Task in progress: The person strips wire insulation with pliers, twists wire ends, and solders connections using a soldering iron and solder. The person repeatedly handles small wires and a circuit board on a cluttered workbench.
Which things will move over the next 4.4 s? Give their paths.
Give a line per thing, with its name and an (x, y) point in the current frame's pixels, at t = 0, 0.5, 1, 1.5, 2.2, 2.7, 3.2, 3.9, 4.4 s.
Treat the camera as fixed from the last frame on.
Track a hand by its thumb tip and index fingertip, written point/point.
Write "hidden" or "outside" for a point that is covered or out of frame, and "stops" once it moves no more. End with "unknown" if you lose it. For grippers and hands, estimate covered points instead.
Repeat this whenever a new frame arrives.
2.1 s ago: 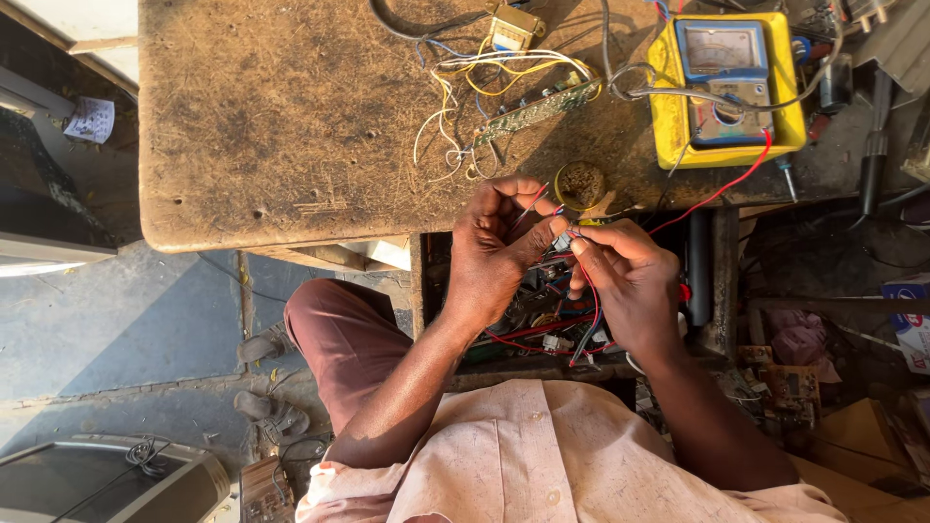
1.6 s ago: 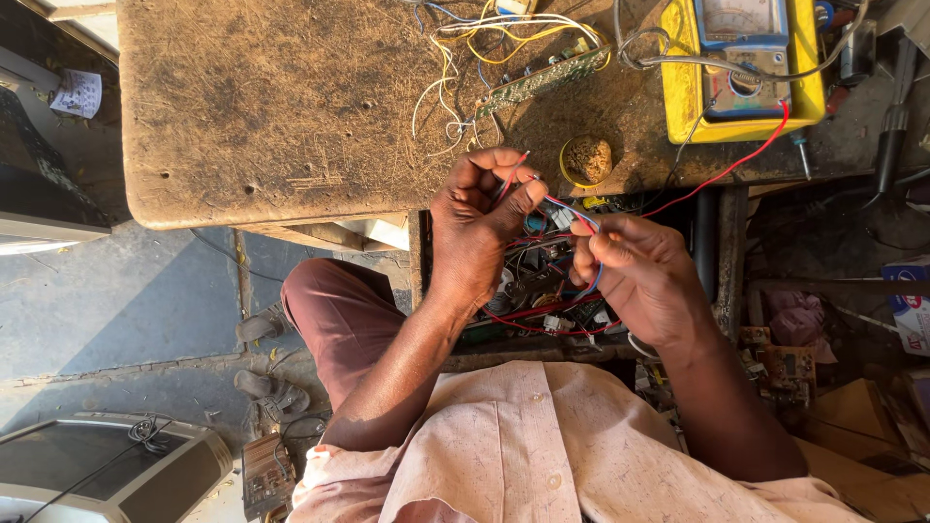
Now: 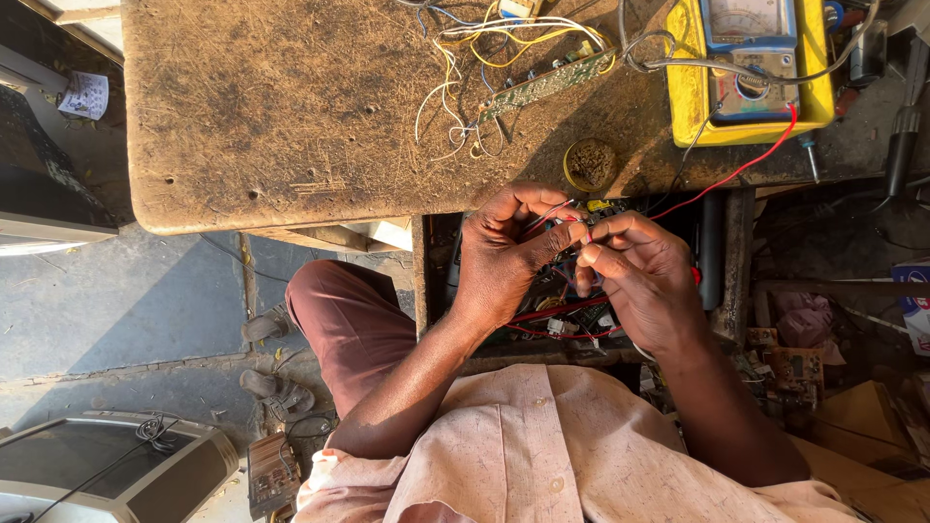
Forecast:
red and blue wire pair: (584, 235) (598, 219) (589, 184) (602, 122) outside outside outside outside outside
narrow circuit board with wires: (549, 84) (549, 84) (549, 84) (528, 44) outside stops
left hand: (573, 233)/(561, 201) (558, 222)/(566, 199) (507, 166)/(514, 171) outside outside (466, 10)/(465, 19) outside (500, 35)/(496, 27) (509, 17)/(511, 5)
right hand: (593, 254)/(591, 237) (618, 231)/(618, 220) (629, 167)/(622, 158) (572, 17)/(567, 25) outside (523, 34)/(514, 22) outside (529, 5)/outside outside

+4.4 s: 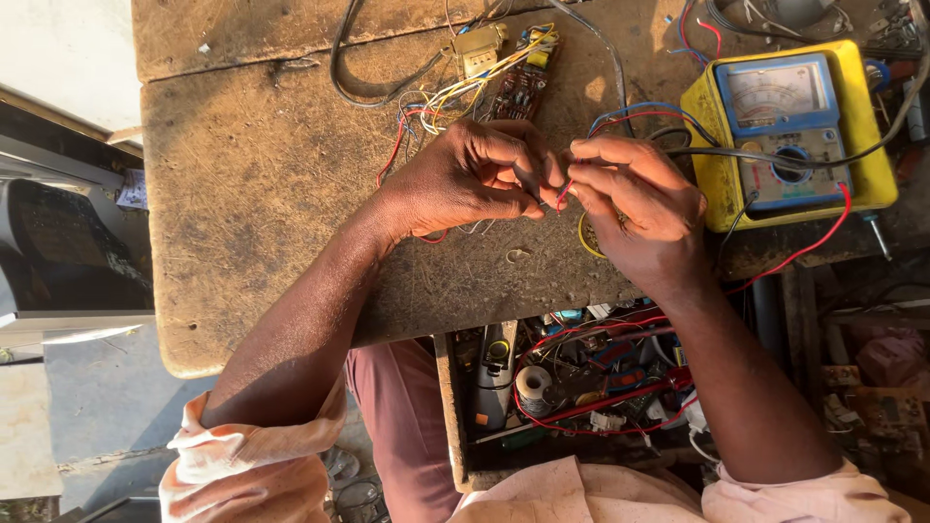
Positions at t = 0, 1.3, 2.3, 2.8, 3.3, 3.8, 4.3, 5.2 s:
red and blue wire pair: (628, 112) (760, 171) (604, 172) (547, 136) (530, 131) (526, 120) (525, 121) (489, 127)
small round yellow flux tin: (594, 234) (594, 234) (594, 234) (594, 234) (594, 234) (594, 234) (594, 234) (608, 211)
left hand: (535, 213)/(536, 206) (577, 232)/(584, 224) (539, 233)/(534, 235) (529, 236)/(534, 227) (531, 244)/(539, 236) (532, 234)/(537, 229) (535, 231)/(542, 223) (523, 252)/(520, 240)
right hand: (579, 183)/(578, 169) (628, 226)/(632, 199) (599, 216)/(600, 211) (572, 212)/(566, 202) (578, 223)/(556, 197) (543, 227)/(547, 216) (552, 221)/(563, 213) (556, 279)/(581, 225)

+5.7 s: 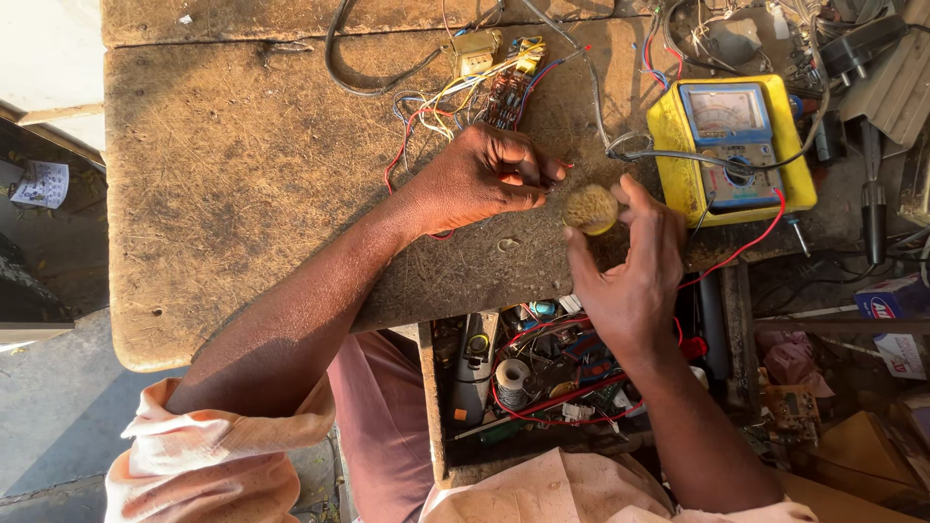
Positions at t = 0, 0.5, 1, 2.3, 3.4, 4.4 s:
black-handled soldering iron: (873, 195) (873, 195) (873, 195) hidden hidden (916, 213)
left hand: (541, 204)/(531, 201) (535, 177)/(533, 176) (537, 166)/(531, 167) (541, 189)/(535, 185) (540, 191)/(544, 184) (540, 188)/(531, 186)
right hand: (575, 233)/(622, 180) (583, 174)/(611, 113) (573, 152)/(575, 133) (576, 153)/(570, 136) (591, 141)/(589, 118) (914, 255)/(927, 244)

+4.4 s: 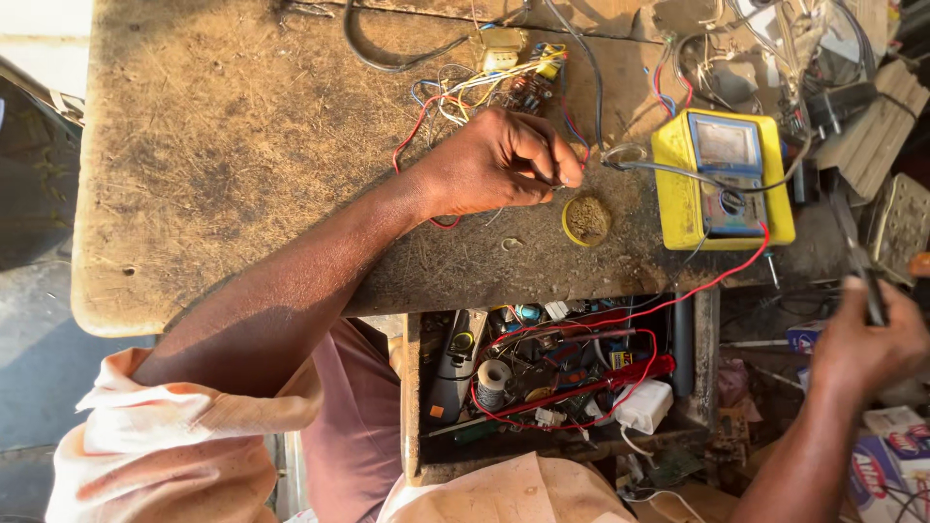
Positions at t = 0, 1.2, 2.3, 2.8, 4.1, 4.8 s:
black-handled soldering iron: (860, 264) (688, 265) (666, 256) (666, 256) (902, 263) (868, 245)
right hand: (853, 301)/(865, 293) (719, 290)/(732, 280) (689, 282)/(701, 275) (690, 283)/(704, 274) (912, 355)/(897, 342) (877, 269)/(900, 264)

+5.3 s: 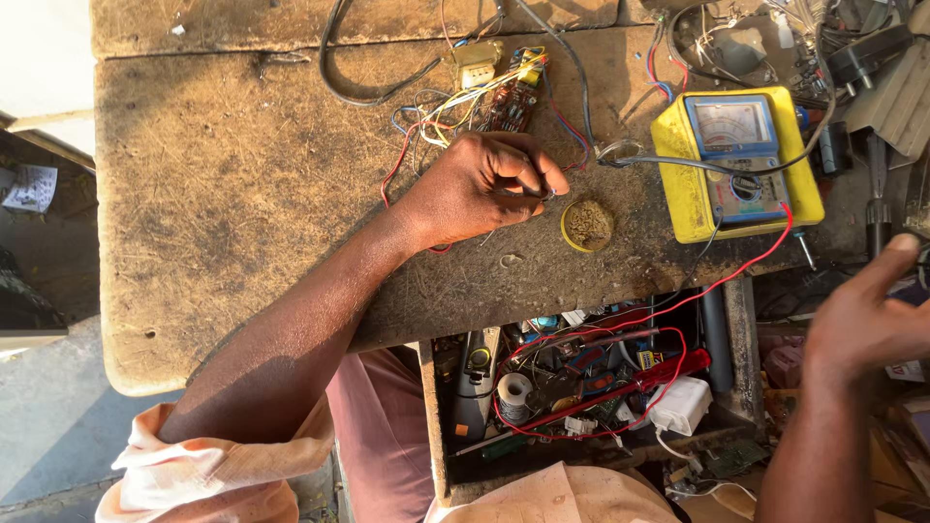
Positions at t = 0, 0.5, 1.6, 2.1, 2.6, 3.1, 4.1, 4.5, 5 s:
red and blue wire pair: (571, 131) (571, 131) (595, 146) (612, 171) (650, 173) (650, 178) (654, 183) (656, 173) (633, 205)
narrow circuit board with wires: (513, 94) (513, 94) (538, 106) (546, 108) stops
thin grey wire: hidden hidden (546, 204) (542, 203) (519, 81) (538, 146) (564, 242) (514, 147) (480, 111)
left hand: (535, 211)/(543, 207) (539, 215)/(539, 208) (494, 65)/(491, 70) (505, 163)/(510, 130) (492, 93)/(492, 69) (394, 13)/(374, 14) (498, 138)/(493, 117) (425, 19)/(422, 26) outside
right hand: (865, 257)/(887, 244) (603, 184)/(605, 160) (613, 175)/(612, 166) (662, 159)/(662, 156) (688, 172)/(690, 167) (685, 175)/(687, 167) (689, 173)/(691, 167) (698, 167)/(697, 165) (652, 207)/(658, 198)

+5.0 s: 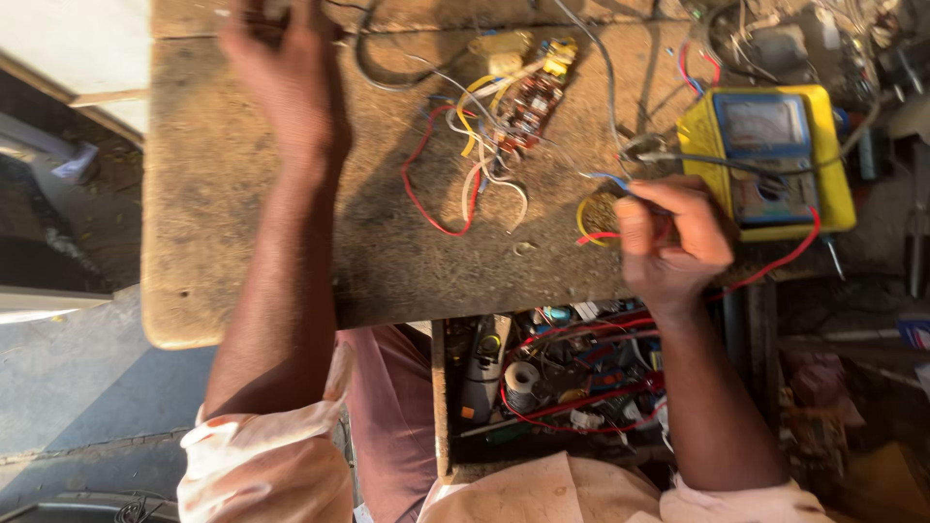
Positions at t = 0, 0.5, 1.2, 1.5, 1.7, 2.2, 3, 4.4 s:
red and blue wire pair: (618, 196) (571, 198) (570, 177) (575, 182) (590, 186) (582, 174) stops
black-handled soldering iron: (920, 225) (920, 225) (920, 225) (920, 225) (920, 225) (920, 225) outside (641, 262)
left hand: outside (366, 10)/outside (522, 189)/(553, 154) (527, 192)/(556, 177) (523, 198)/(552, 182) (501, 198)/(532, 178) (529, 194)/(555, 172) (532, 198)/(561, 167)
right hand: (634, 198)/(640, 189) (603, 199)/(595, 192) (596, 178)/(593, 171) (595, 181)/(594, 172) (612, 200)/(631, 175) (886, 295)/outside outside (692, 295)/(712, 279)

